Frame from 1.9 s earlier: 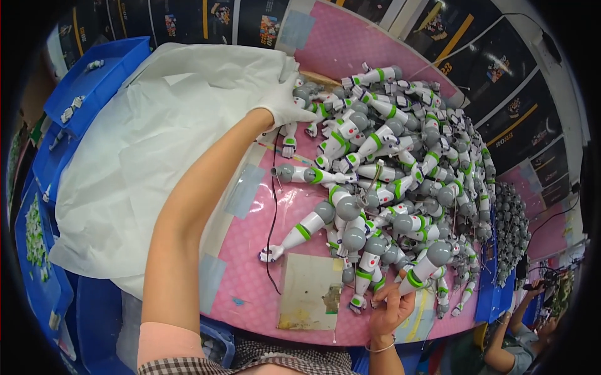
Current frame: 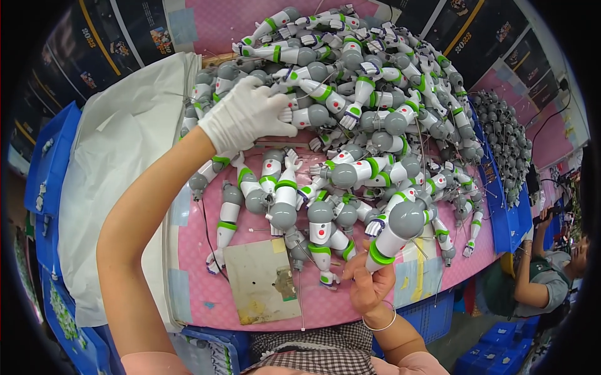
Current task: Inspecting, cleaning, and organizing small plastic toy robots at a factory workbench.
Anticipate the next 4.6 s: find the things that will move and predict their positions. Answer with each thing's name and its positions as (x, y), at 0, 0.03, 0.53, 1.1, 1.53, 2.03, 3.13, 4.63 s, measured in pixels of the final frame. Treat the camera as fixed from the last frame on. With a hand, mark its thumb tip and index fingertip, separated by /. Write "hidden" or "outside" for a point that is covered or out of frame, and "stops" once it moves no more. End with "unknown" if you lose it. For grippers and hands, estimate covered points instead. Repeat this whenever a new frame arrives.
white and green toy robot arm: (389, 243) (390, 242) (357, 239) (369, 278) (444, 290) (437, 167) (472, 135) (472, 335)
pile of toy robot arms: (343, 131) (344, 131) (369, 126) (386, 150) (386, 150) (399, 159) (429, 154) (465, 301)
left hand: (274, 123)/(287, 128) (271, 122)/(286, 127) (294, 141)/(304, 136) (270, 109)/(296, 80) (335, 315)/(360, 297) (350, 190)/(364, 191) (357, 182)/(353, 174) (191, 167)/(210, 128)
right hand: (358, 269)/(364, 240) (359, 268)/(364, 240) (341, 266)/(342, 252) (362, 299)/(370, 281) (422, 303)/(419, 285) (421, 183)/(420, 165) (459, 147)/(439, 144) (464, 333)/(458, 333)

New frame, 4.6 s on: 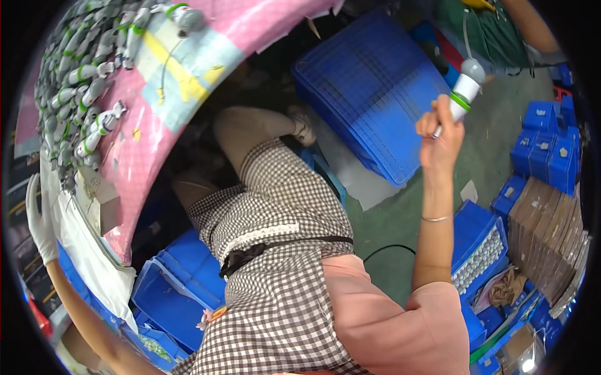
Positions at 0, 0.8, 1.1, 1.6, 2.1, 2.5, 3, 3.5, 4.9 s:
white and green toy robot arm: (462, 96) (405, 160) (408, 137) (389, 131) (354, 136) (369, 137) outside (113, 34) hidden
pile of toy robot arms: (80, 75) (80, 75) (80, 75) (80, 75) (80, 75) (80, 75) (73, 37) (87, 19) (94, 21)
left hand: (41, 193)/(35, 177) (52, 197)/(44, 178) (59, 243)/(50, 221) (81, 245)/(76, 228) (83, 256)/(77, 243) (82, 142)/(77, 124) (117, 76)/(111, 65) (111, 43)/(115, 33) (107, 45)/(109, 43)
right hand: (439, 96)/(429, 101) (386, 160)/(377, 158) (389, 139)/(381, 138) (367, 138)/(360, 136) (335, 143)/(330, 148) (346, 139)/(345, 133) outside (128, 39)/(125, 32) (100, 2)/outside

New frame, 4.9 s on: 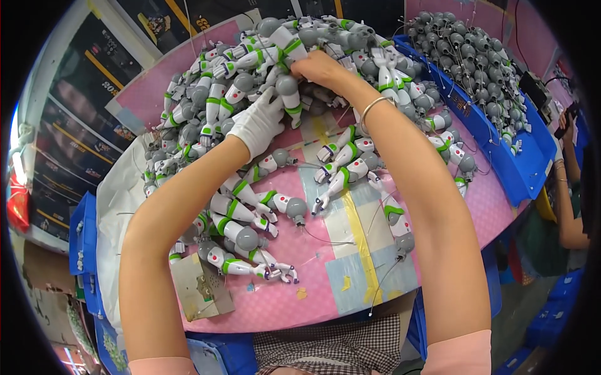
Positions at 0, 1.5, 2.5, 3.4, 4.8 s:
white and green toy robot arm: (288, 44) (280, 49) (271, 45) (191, 174) (152, 183)
pile of toy robot arms: (282, 98) (297, 107) (294, 118) (284, 109) (289, 112)
left hand: (271, 130)/(272, 127) (255, 137)/(248, 134) (218, 122)/(214, 123) (193, 133)/(199, 139) (172, 183)/(172, 172)
right hand: (293, 74)/(297, 78) (276, 71)/(289, 74) (261, 64)/(272, 69) (197, 204)/(218, 201) (257, 121)/(260, 119)

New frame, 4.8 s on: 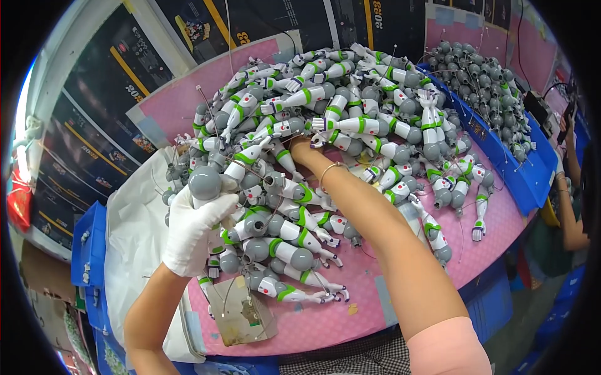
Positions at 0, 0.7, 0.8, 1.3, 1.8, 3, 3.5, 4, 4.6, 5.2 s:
white and green toy robot arm: (207, 199) (191, 181) (164, 134) (202, 147) (175, 170) (190, 167) (182, 176) (174, 194) (251, 334) (251, 338)
thin metal trimming blade: hidden hidden hidden hidden hidden hidden hidden hidden (360, 300) (254, 320)
pile of toy robot arms: (324, 136) (317, 139) (322, 137) (318, 133) (310, 135) (319, 138) (319, 137) (318, 140) (313, 143) (313, 143)
white and green toy robot arm: hidden (262, 195) (240, 190) (222, 199) (215, 189) (220, 195) (217, 191) (217, 192) hidden hidden
left hand: (233, 200)/(229, 188) (208, 175)/(200, 156) (193, 128)/(184, 113) (218, 145)/(216, 138) (192, 165)/(193, 157) (212, 170)/(208, 154) (202, 177)/(201, 161) (191, 186)/(190, 177) (271, 320)/(268, 319) (258, 320)/(258, 318)
right hand: (290, 144)/(291, 141) (314, 165)/(314, 161) (325, 165)/(327, 162) (318, 148)/(316, 146) (335, 167)/(340, 156) (309, 146)/(307, 143) (307, 150)/(305, 147) (316, 151)/(318, 143) (373, 322)/(369, 325) (485, 153)/(480, 146)

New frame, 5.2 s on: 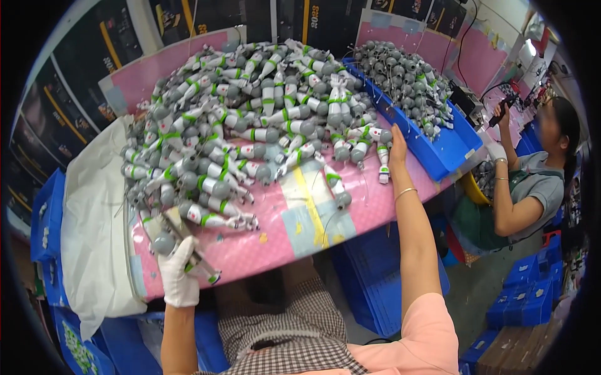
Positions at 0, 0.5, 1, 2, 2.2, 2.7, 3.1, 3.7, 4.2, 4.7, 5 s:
white and green toy robot arm: (180, 257) (149, 235) (140, 257) (226, 306) (236, 307) (244, 297) (244, 296) (245, 294) (244, 291) (242, 294) (240, 295)
thin metal trimming blade: (183, 239) (148, 219) (143, 243) (280, 255) (266, 279) (251, 279) (246, 285) stops
pile of toy robot arms: (249, 117) (245, 122) (230, 129) (216, 181) stops
left hand: (187, 239)/(187, 238) (150, 224)/(155, 223) (144, 237)/(149, 235) (215, 296)/(226, 276) (233, 293)/(243, 283) (250, 286)/(247, 280) (250, 283)/(246, 281) (250, 282)/(247, 277) (245, 277)/(244, 276) (248, 281)/(246, 279) (248, 284)/(247, 284)
right hand: (395, 128)/(393, 124) (340, 104)/(328, 99) (217, 90)/(245, 70) (278, 273)/(270, 264) (274, 286)/(263, 281) (260, 288)/(250, 271) (253, 292)/(244, 278) (254, 290)/(243, 278) (253, 286)/(241, 275) stops

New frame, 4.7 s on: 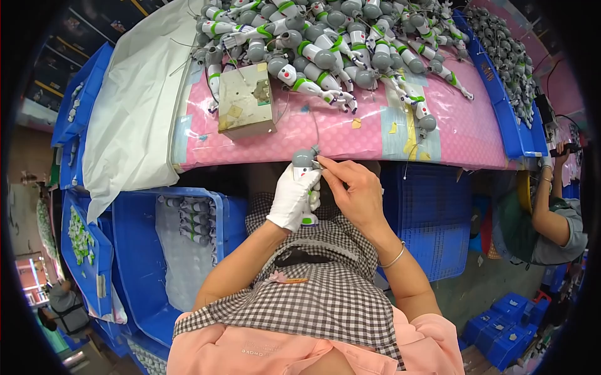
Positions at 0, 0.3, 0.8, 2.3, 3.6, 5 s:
thin metal trimming blade: (319, 165) (316, 167) (318, 162) (318, 167) (315, 169) (349, 152)
left hand: (317, 170)/(314, 168) (316, 173)/(313, 173) (321, 174)/(316, 175) (320, 176)/(315, 173) (320, 171)/(316, 173) (305, 159)/(309, 180)
right hand: (327, 173)/(323, 158) (324, 173)/(319, 160) (325, 167)/(320, 154) (324, 173)/(321, 160) (323, 175)/(319, 161) (349, 157)/(350, 144)

